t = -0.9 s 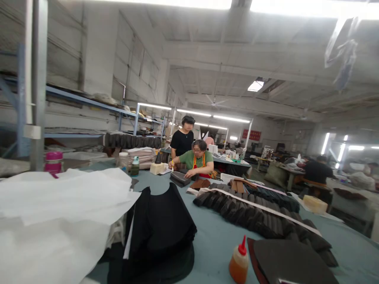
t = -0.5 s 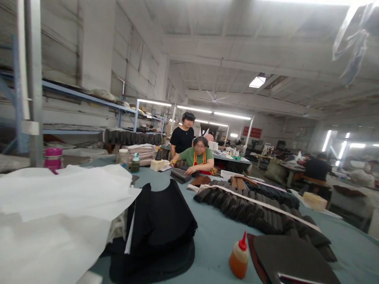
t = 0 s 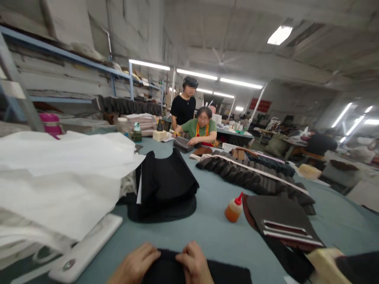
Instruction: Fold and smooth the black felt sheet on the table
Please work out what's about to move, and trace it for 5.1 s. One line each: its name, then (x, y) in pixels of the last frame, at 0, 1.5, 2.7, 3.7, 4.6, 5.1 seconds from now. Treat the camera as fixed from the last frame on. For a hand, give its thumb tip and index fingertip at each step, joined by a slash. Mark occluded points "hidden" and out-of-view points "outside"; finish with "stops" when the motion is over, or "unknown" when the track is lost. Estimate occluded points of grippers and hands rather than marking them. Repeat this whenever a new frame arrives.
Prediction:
black felt sheet: (189, 272) outside outside outside outside outside
left hand: (154, 256)/(162, 256) (149, 279)/(168, 258) outside/(224, 271) (186, 282)/(204, 264) (179, 282)/(187, 282) outside/(191, 265)
right hand: (182, 254)/(176, 255) (232, 267)/(228, 256) (249, 282)/(243, 278) (259, 276)/(258, 279) outside (229, 271)/(223, 270)

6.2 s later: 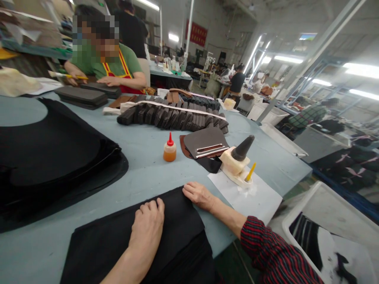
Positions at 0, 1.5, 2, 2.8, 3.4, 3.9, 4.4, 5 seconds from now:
black felt sheet: (142, 245) (139, 270) (142, 256) (128, 252) (130, 255) (138, 252) (142, 249) (144, 246)
right hand: (185, 193)/(184, 194) (170, 213)/(166, 211) (182, 223)/(179, 219) (108, 225)/(101, 208) (114, 214)/(103, 221) (134, 210)/(123, 212) (126, 211)/(118, 212) (184, 190)/(177, 191)

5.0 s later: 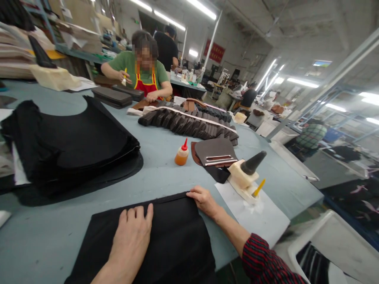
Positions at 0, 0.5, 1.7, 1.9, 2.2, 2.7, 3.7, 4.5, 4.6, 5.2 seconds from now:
black felt sheet: (151, 245) (148, 242) (149, 251) (145, 251) (141, 250) (134, 250) (144, 253) (150, 244) stops
left hand: (141, 221)/(152, 205) (170, 210)/(178, 197) (121, 253)/(130, 240) (111, 267)/(112, 262) (85, 237)/(100, 233) (94, 215)/(94, 203) (90, 234)/(105, 215) (132, 225)/(145, 207) (135, 224)/(145, 208) (153, 216)/(161, 203)
right hand: (192, 195)/(186, 196) (190, 198)/(186, 198) (194, 188)/(187, 188) (175, 195)/(170, 195) (126, 221)/(119, 213) (123, 213)/(119, 201) (127, 215)/(109, 212) (193, 197)/(186, 196) (193, 198)/(186, 196) (193, 200)/(190, 198)

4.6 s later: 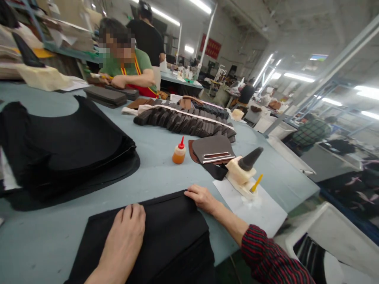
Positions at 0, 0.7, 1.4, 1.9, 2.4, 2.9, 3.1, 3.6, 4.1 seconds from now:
black felt sheet: (148, 243) (147, 241) (145, 241) (150, 241) (156, 240) (146, 246) (143, 246) (135, 252) (135, 250)
left hand: (132, 225)/(142, 208) (150, 216)/(159, 202) (144, 218)/(161, 200) (133, 216)/(144, 209) (125, 221)/(133, 211) unknown
right hand: (191, 195)/(184, 194) (191, 197)/(187, 196) (196, 197)/(189, 193) (192, 197)/(185, 195) (179, 201)/(172, 200) (158, 209)/(150, 208) (123, 227)/(117, 219) (129, 213)/(125, 217) (121, 220)/(129, 201)

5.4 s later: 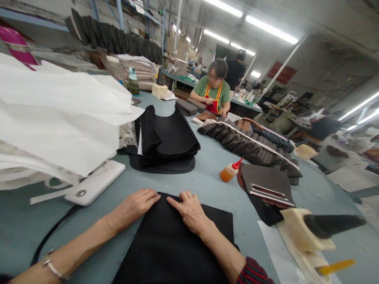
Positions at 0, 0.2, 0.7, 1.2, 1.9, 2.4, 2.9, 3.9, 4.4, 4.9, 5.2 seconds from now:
black felt sheet: (181, 246) (183, 247) (193, 250) (189, 244) (188, 245) (188, 245) (188, 244) (190, 254) (188, 249) (182, 246) (179, 245)
left hand: (152, 201)/(161, 198) (154, 204)/(163, 196) (156, 212)/(175, 201) (167, 213)/(179, 203) (203, 223)/(209, 213) (189, 217)/(195, 207) (185, 215)/(199, 208) (177, 209)/(180, 212) (156, 205)/(158, 208) (164, 211)/(161, 202) (166, 208)/(170, 196)
right hand: (179, 205)/(168, 198) (178, 206)/(167, 196) (231, 217)/(226, 217) (204, 210)/(198, 209) (234, 222)/(227, 218) (235, 225)/(229, 219) (231, 216)/(223, 210) (238, 208)/(230, 206) (192, 236)/(192, 234) (181, 214)/(183, 203) (175, 215)/(177, 195)

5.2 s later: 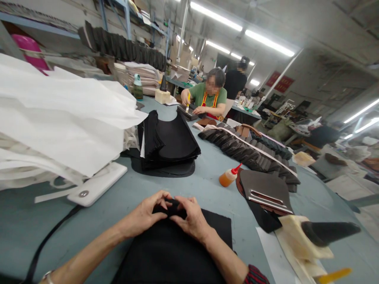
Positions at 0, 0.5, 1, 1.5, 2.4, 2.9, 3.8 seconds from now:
black felt sheet: (178, 248) (178, 247) (178, 248) (182, 250) (184, 249) (182, 255) (184, 248)
left hand: (165, 211)/(170, 198) (158, 198)/(160, 201) (150, 202)/(158, 199) (152, 217)/(163, 203) (183, 221)/(191, 212) (199, 224)/(209, 216) (198, 225)/(205, 215)
right hand: (174, 218)/(177, 199) (182, 205)/(175, 205) (179, 209)/(168, 201) (197, 211)/(191, 208) (232, 227)/(225, 223) (229, 230)/(224, 224) (222, 223)/(219, 220)

